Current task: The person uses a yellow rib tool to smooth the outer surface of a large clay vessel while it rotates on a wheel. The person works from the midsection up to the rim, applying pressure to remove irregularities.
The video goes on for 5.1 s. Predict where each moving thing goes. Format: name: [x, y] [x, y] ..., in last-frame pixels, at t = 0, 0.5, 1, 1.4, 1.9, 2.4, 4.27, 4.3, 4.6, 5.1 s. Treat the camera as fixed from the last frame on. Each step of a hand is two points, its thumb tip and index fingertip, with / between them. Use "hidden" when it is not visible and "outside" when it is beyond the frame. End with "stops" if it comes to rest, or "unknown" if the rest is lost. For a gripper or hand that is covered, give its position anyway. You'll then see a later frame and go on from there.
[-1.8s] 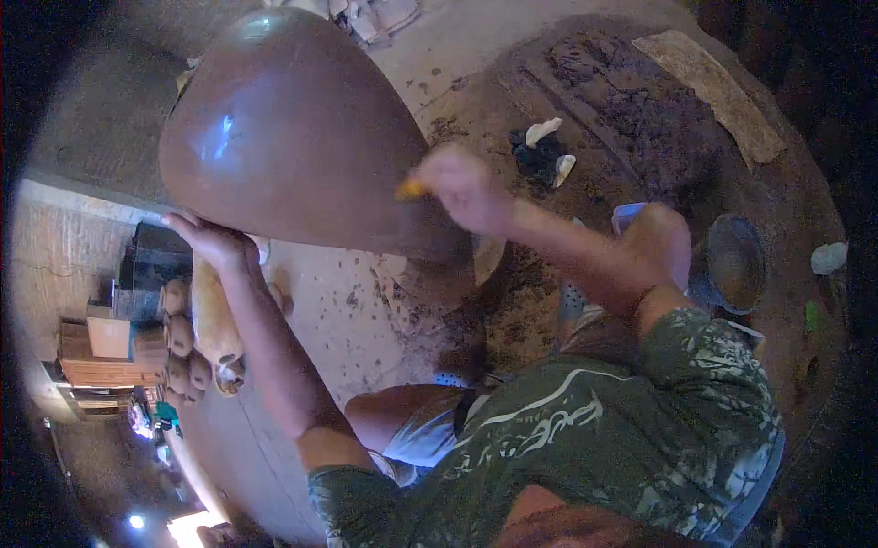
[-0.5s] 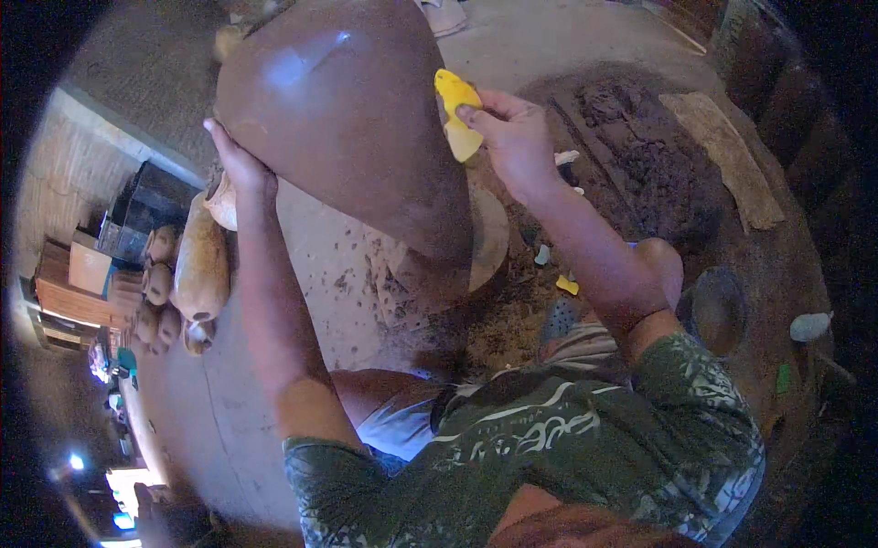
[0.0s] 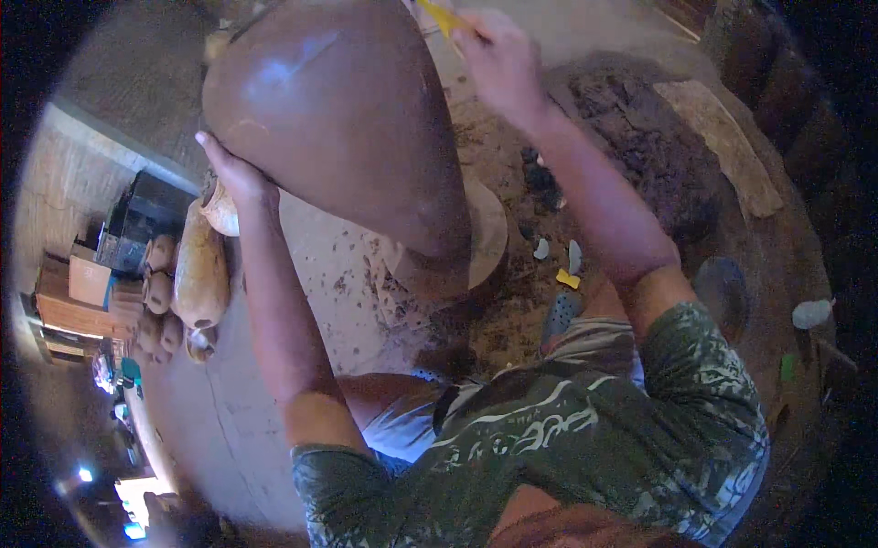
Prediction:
yellow rib tool: [442, 16] [419, 193] [413, 149] [355, 60] [391, 122] [442, 218] [416, 107] [409, 98] [474, 139] [410, 103]
left hand: [200, 136]/[229, 102] [194, 144]/[223, 114] [197, 148]/[229, 111] [202, 150]/[229, 118] [207, 149]/[233, 115] [212, 147]/[239, 110] [200, 155]/[228, 118] [199, 155]/[228, 118] [186, 164]/[219, 125] [197, 155]/[227, 119]
right hand: [453, 38]/[449, 21] [444, 178]/[428, 169] [431, 160]/[417, 145] [404, 78]/[377, 66] [423, 129]/[400, 120] [461, 204]/[440, 198] [428, 99]/[428, 98] [421, 87]/[422, 84] [479, 121]/[471, 125] [415, 84]/[417, 88]

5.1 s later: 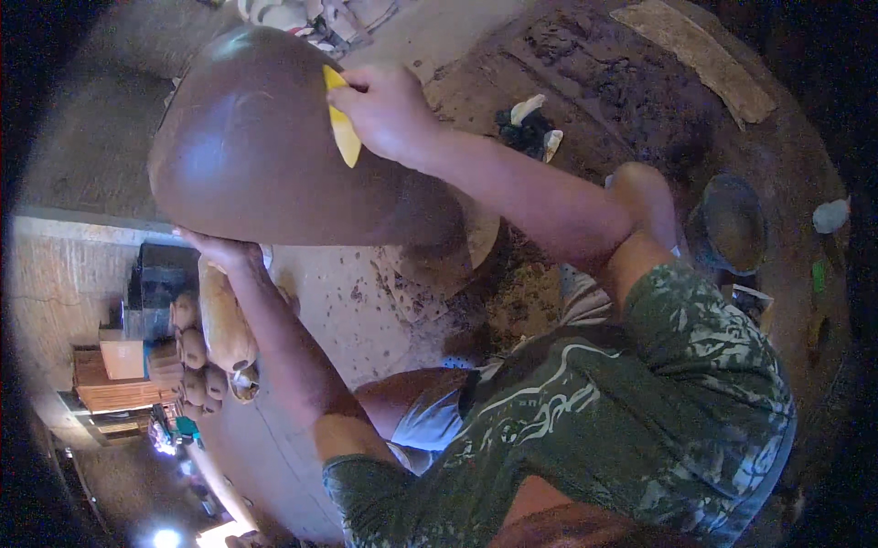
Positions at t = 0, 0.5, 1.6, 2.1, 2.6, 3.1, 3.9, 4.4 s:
yellow rib tool: [340, 118] [363, 135] [407, 161] [305, 55] [359, 94] [385, 233] [408, 231] [363, 183]
large brown clay vessel: [285, 151] [288, 153] [288, 147] [290, 157] [295, 160] [296, 153] [299, 160] [301, 163]
left hand: [172, 232]/[190, 188] [170, 233]/[189, 184] [176, 220]/[197, 175] [180, 228]/[198, 186] [177, 233]/[200, 193] [186, 223]/[204, 184] [190, 231]/[210, 189] [188, 223]/[207, 181]
right hand: [337, 99]/[344, 100] [356, 121]/[359, 123] [402, 140]/[404, 142] [334, 61]/[324, 51] [397, 107]/[381, 104] [405, 213]/[388, 214] [423, 208]/[407, 206] [384, 180]/[365, 176]

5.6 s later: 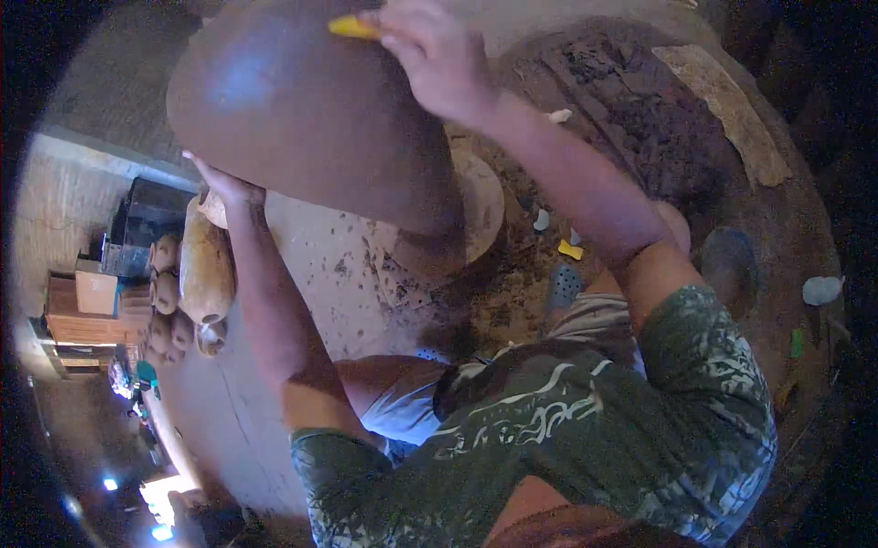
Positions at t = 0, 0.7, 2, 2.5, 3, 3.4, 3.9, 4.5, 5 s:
yellow rib tool: [354, 27] [369, 84] [662, 121] [658, 244] hidden hidden hidden [534, 44] [325, 10]
large brown clay vessel: [318, 110] [321, 116] [325, 90] [336, 119] [349, 114] [304, 129] [316, 115] [324, 93] [324, 103]
left hand: [182, 150]/[212, 110] [185, 146]/[217, 109] [224, 160]/[233, 145] [212, 155]/[226, 125] [193, 184]/[196, 160] [175, 172]/[187, 146] [180, 180]/[194, 151] [196, 144]/[222, 113] [199, 146]/[221, 109]
right hand: [396, 47]/[376, 31] [403, 88]/[378, 72] [662, 115]/[650, 112] [655, 239]/[660, 248] [625, 235]/[626, 235] [616, 228]/[617, 227] [626, 234]/[630, 232] [538, 38]/[530, 29] [354, 23]/[344, 5]

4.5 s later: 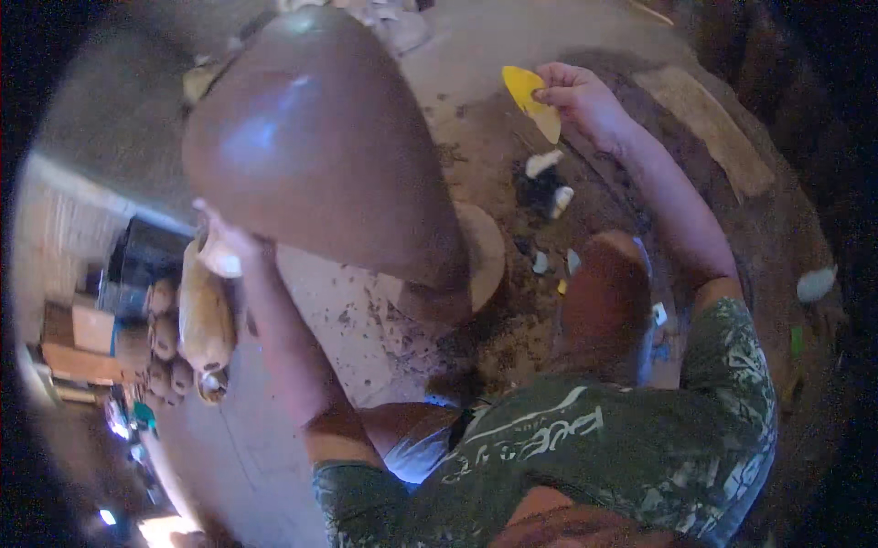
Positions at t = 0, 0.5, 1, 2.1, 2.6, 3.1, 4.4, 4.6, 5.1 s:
yellow rib tool: [531, 101] [336, 76] [331, 28] [316, 54] [334, 24] [329, 11] [281, 86] [309, 225] [284, 211]
large brown clay vessel: [322, 153] [326, 167] [327, 165] [323, 169] [324, 164] [324, 163] [313, 176] stops
right hand: [535, 95]/[527, 85] [367, 93]/[356, 72] [365, 42]/[350, 36] [339, 75]/[332, 67] [352, 38]/[355, 28] [336, 19]/[336, 7] [322, 93]/[308, 78] [341, 200]/[316, 194] [324, 187]/[298, 180]

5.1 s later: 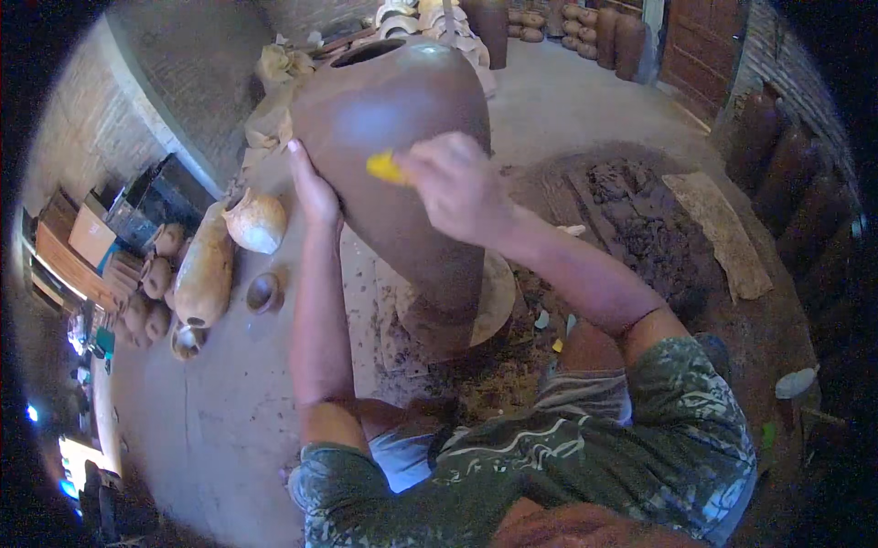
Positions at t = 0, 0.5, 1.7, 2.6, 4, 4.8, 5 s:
yellow rib tool: [388, 167] [419, 119] [384, 164] [503, 71] [393, 167] [483, 72] [414, 153]
large brown clay vessel: [401, 164] [399, 164] [406, 161] [418, 160] [409, 160] [409, 159] [409, 153]
left hand: [288, 144]/[315, 125] [291, 150]/[316, 128] [305, 157]/[318, 136] [296, 142]/[320, 120] [283, 137]/[307, 119] stops
right hand: [426, 163]/[411, 149] [447, 140]/[441, 127] [424, 158]/[412, 144] [503, 80]/[505, 74] [431, 155]/[427, 144] [491, 92]/[490, 88] [451, 160]/[438, 146]

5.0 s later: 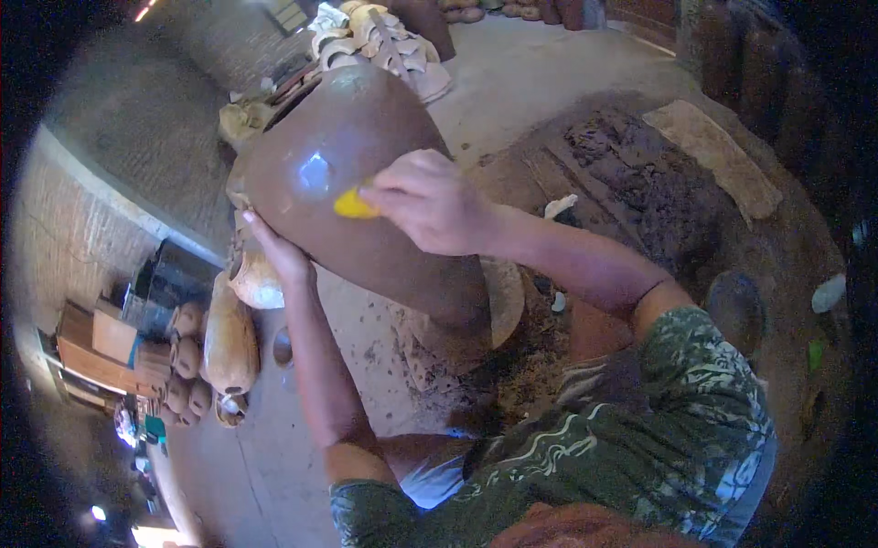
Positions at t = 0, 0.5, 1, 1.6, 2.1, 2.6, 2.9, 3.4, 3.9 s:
yellow rib tool: [357, 203] [335, 222] [360, 128] [334, 195] [351, 163] [393, 261] [410, 261] [371, 183] [375, 210]
large brown clay vessel: [368, 189] [380, 183] [361, 191] [361, 194] [361, 201] [374, 211] [387, 222] [382, 235] [385, 237]
left hand: [243, 215]/[260, 184] [243, 226]/[265, 199] [244, 216]/[265, 186] [238, 211]/[254, 178] [229, 197]/[253, 169] [226, 188]/[257, 168] [236, 174]/[264, 151] [219, 191]/[255, 157] [226, 189]/[257, 158]
right hand: [396, 195]/[378, 186] [363, 223]/[357, 213] [381, 151]/[368, 138] [370, 201]/[360, 186] [393, 174]/[363, 163] [430, 264]/[403, 255] [437, 261]/[414, 258] [406, 192]/[382, 191] [417, 212]/[388, 210]

